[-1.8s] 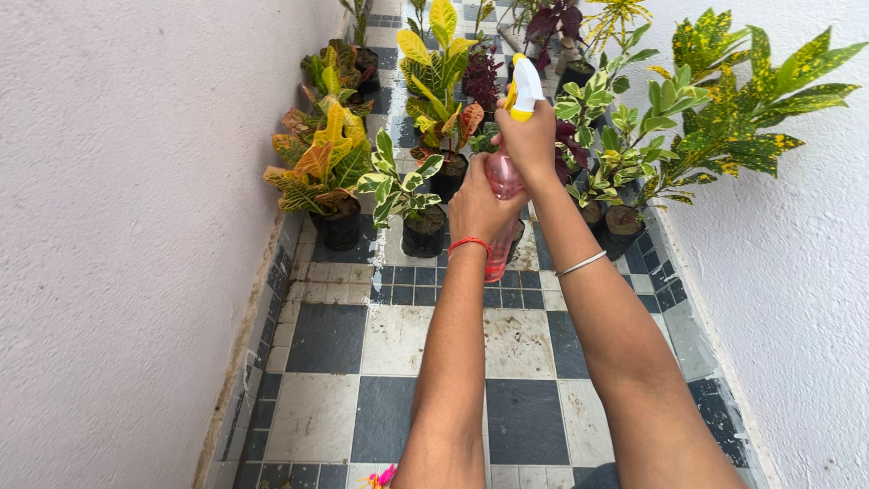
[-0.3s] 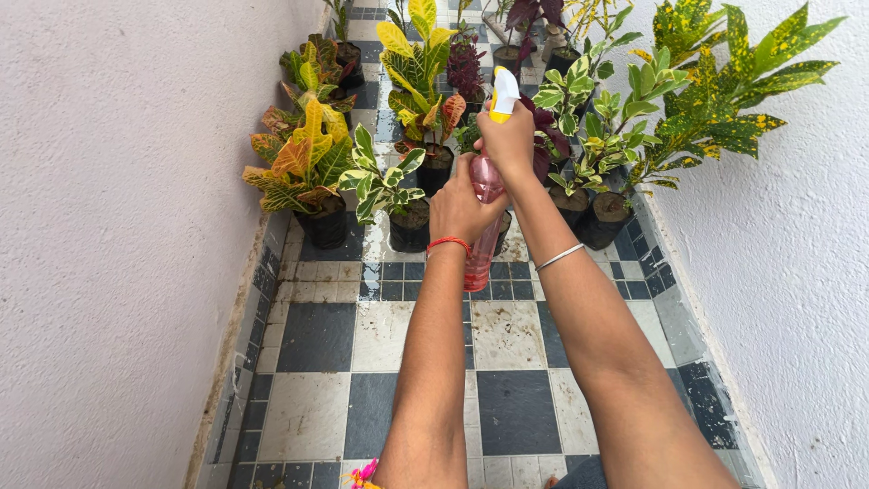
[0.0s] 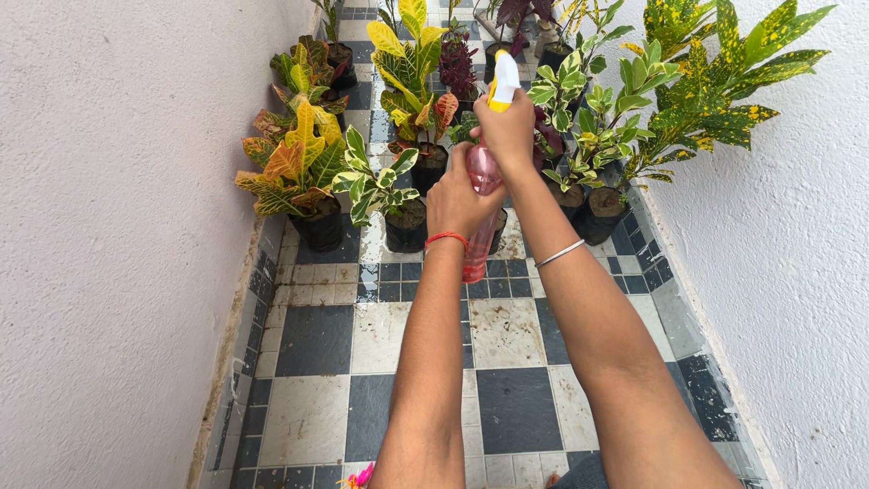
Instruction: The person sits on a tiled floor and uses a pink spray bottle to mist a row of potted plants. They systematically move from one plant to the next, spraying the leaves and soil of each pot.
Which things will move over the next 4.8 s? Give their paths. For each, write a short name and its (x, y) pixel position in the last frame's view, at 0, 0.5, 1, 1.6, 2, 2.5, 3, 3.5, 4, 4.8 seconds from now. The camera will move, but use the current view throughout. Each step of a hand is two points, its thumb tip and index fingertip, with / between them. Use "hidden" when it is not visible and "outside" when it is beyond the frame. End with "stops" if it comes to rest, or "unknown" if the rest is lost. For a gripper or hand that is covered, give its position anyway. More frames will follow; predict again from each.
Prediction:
pink spray bottle with white and yellow trigger: (485, 171) (513, 155) (520, 162) (537, 163) (579, 166) (564, 172) (555, 172) (549, 175) (461, 172) (447, 199)
left hand: (511, 183)/(469, 145) (540, 169)/(495, 126) (547, 175)/(501, 138) (559, 175)/(518, 143) (599, 180)/(563, 144) (586, 185)/(547, 156) (581, 181)/(534, 154) (574, 185)/(529, 161) (490, 187)/(450, 148) (474, 217)/(430, 194)
right hand: (480, 98)/(489, 93) (509, 77)/(520, 70) (516, 89)/(527, 85) (530, 95)/(545, 85) (579, 98)/(592, 94) (563, 109)/(573, 104) (549, 110)/(560, 106) (543, 111)/(555, 107) (452, 114)/(462, 98) (442, 147)/(452, 137)

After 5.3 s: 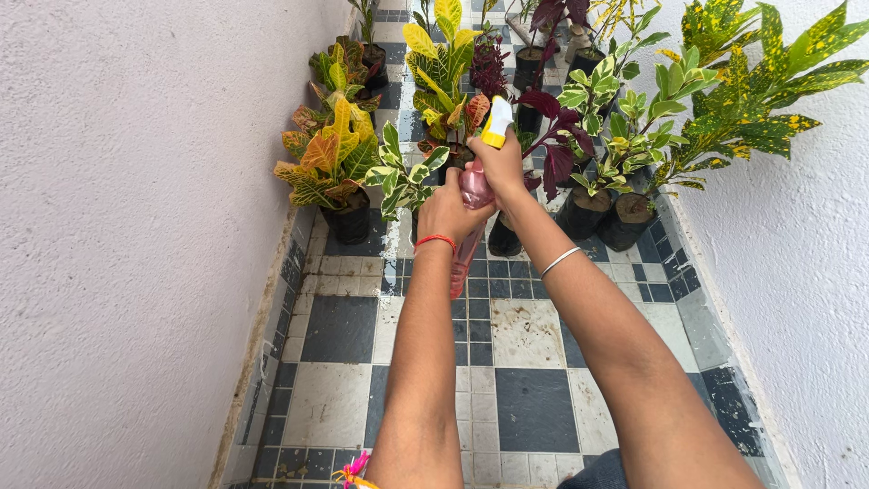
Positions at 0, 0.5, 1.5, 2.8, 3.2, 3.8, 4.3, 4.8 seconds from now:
pink spray bottle with white and yellow trigger: (477, 189) (473, 184) (463, 169) (448, 195) (448, 192) (449, 214) (448, 212) (457, 198)
left hand: (499, 208)/(461, 181) (497, 199)/(455, 170) (490, 179)/(442, 147) (477, 230)/(467, 210) (472, 220)/(453, 183) (470, 230)/(469, 221) (471, 231)/(466, 221) (483, 220)/(444, 189)
right hand: (472, 137)/(482, 131) (465, 136)/(470, 124) (450, 122)/(458, 107) (416, 149)/(417, 130) (415, 148)/(416, 127) (410, 165)/(415, 154) (414, 168)/(414, 144) (447, 152)/(457, 125)

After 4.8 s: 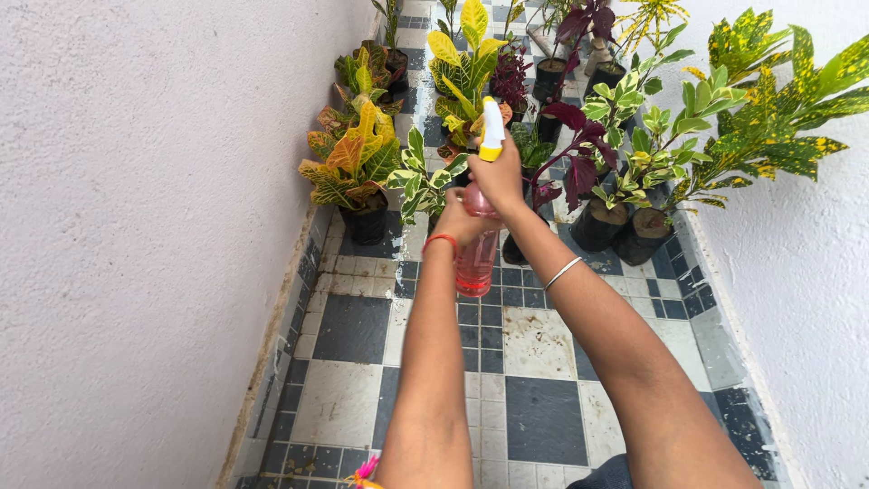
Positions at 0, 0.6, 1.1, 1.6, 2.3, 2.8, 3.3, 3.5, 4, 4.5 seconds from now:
pink spray bottle with white and yellow trigger: (479, 204) (513, 222) (509, 224) (501, 198) (504, 224) (506, 222) (574, 206) (591, 231) (618, 253) (618, 259)
left hand: (504, 227)/(466, 193) (538, 242)/(504, 227) (532, 243)/(504, 228) (523, 209)/(464, 167) (520, 247)/(486, 214) (524, 242)/(489, 212) (593, 226)/(547, 171) (616, 253)/(558, 200) (637, 267)/(595, 243) (641, 279)/(595, 248)
right hand: (472, 157)/(484, 131) (501, 173)/(510, 164) (499, 176)/(506, 167) (511, 152)/(527, 142) (507, 184)/(515, 182) (506, 177)/(514, 175) (586, 153)/(597, 151) (598, 180)/(607, 175) (623, 208)/(629, 202) (623, 213)/(631, 210)

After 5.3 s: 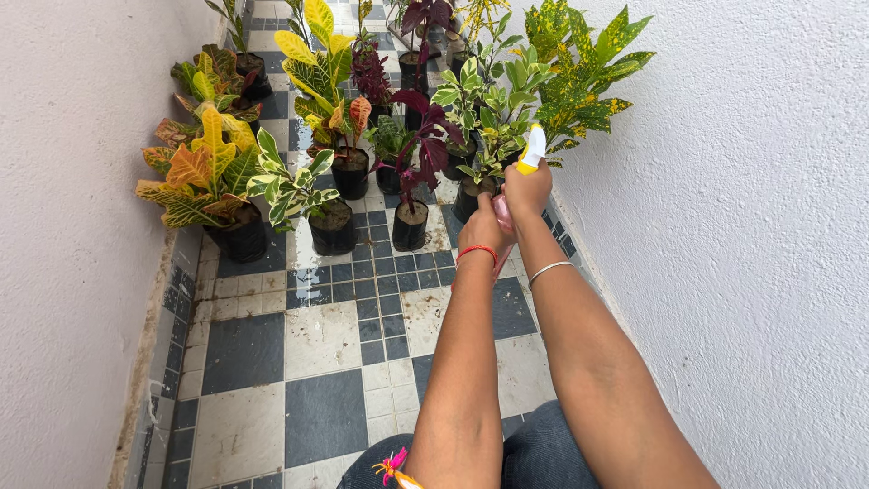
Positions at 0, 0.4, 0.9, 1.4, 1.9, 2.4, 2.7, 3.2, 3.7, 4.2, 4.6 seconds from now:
pink spray bottle with white and yellow trigger: (505, 213) (503, 220) (501, 213) (529, 214) (540, 253) (531, 272) (527, 276) (511, 260) (506, 251) (513, 263) (509, 267)
left hand: (521, 228)/(488, 200) (517, 238)/(485, 218) (515, 234)/(484, 211) (547, 239)/(520, 200) (560, 274)/(526, 244) (544, 301)/(512, 270) (541, 307)/(505, 273) (527, 284)/(491, 253) (524, 267)/(491, 242) (531, 285)/(497, 258) (528, 292)/(491, 260)
right hand: (512, 167)/(520, 160) (505, 180)/(514, 171) (499, 170)/(509, 163) (543, 160)/(553, 160) (546, 199)/(556, 198) (534, 230)/(545, 224) (525, 235)/(535, 228) (507, 214)/(514, 206) (505, 198)/(510, 196) (510, 216)/(516, 208) (506, 223)/(513, 218)

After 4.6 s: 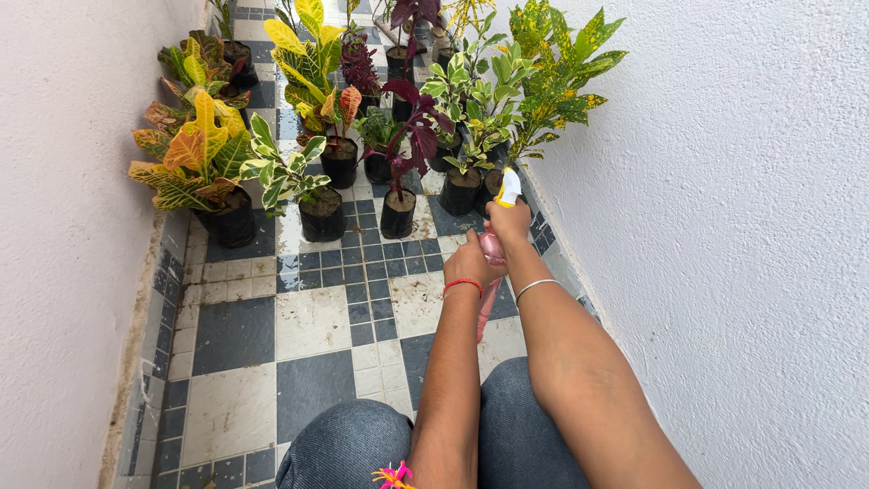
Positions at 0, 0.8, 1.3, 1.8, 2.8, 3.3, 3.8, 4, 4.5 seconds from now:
pink spray bottle with white and yellow trigger: (492, 247) (474, 250) (406, 218) (412, 268) (406, 303) (412, 310) (408, 310) (385, 309) (367, 313)
left hand: (508, 269)/(474, 240) (492, 273)/(456, 247) (435, 232)/(393, 208) (436, 283)/(405, 246) (434, 310)/(374, 280) (436, 322)/(404, 297) (432, 319)/(399, 297) (412, 308)/(371, 289) (389, 305)/(348, 290)
right hand: (489, 205)/(495, 201) (466, 208)/(472, 201) (390, 150)/(401, 150) (409, 210)/(412, 207) (402, 242)/(403, 236) (404, 252)/(409, 251) (391, 253)/(399, 249) (351, 268)/(359, 244) (331, 267)/(328, 252)

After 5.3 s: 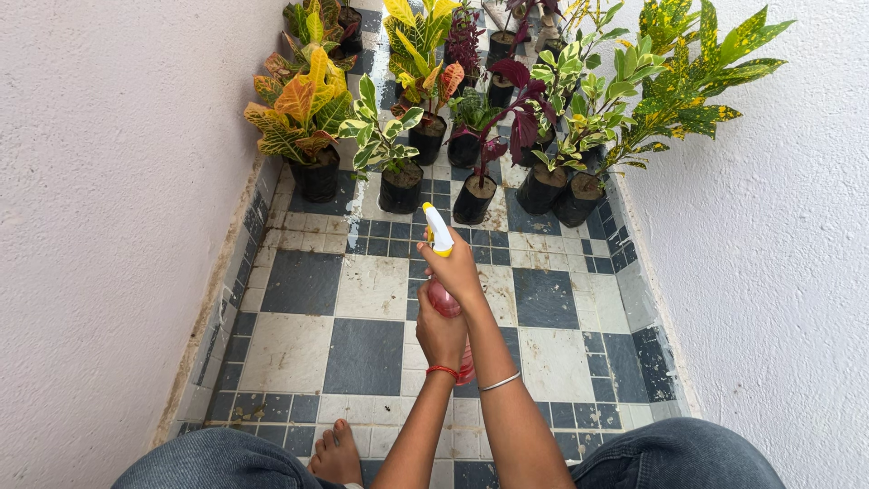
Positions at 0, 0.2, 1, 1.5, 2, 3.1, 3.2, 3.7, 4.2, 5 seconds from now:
pink spray bottle with white and yellow trigger: (444, 296) (447, 300) (397, 251) (394, 253) (390, 260) (415, 132) (409, 140) (412, 147) (433, 166) (455, 155)
left hand: (468, 297)/(435, 281) (469, 299)/(438, 285) (425, 252)/(382, 236) (426, 253)/(379, 240) (421, 257)/(375, 245) (442, 150)/(406, 108) (437, 157)/(405, 119) (441, 167)/(407, 122) (459, 181)/(425, 155) (481, 173)/(446, 140)
right hand: (420, 245)/(424, 236) (424, 245)/(426, 240) (353, 194)/(358, 184) (352, 201)/(356, 191) (340, 210)/(350, 201) (400, 67)/(411, 39) (398, 85)/(409, 62) (388, 95)/(404, 73) (414, 112)/(421, 104) (452, 96)/(456, 91)

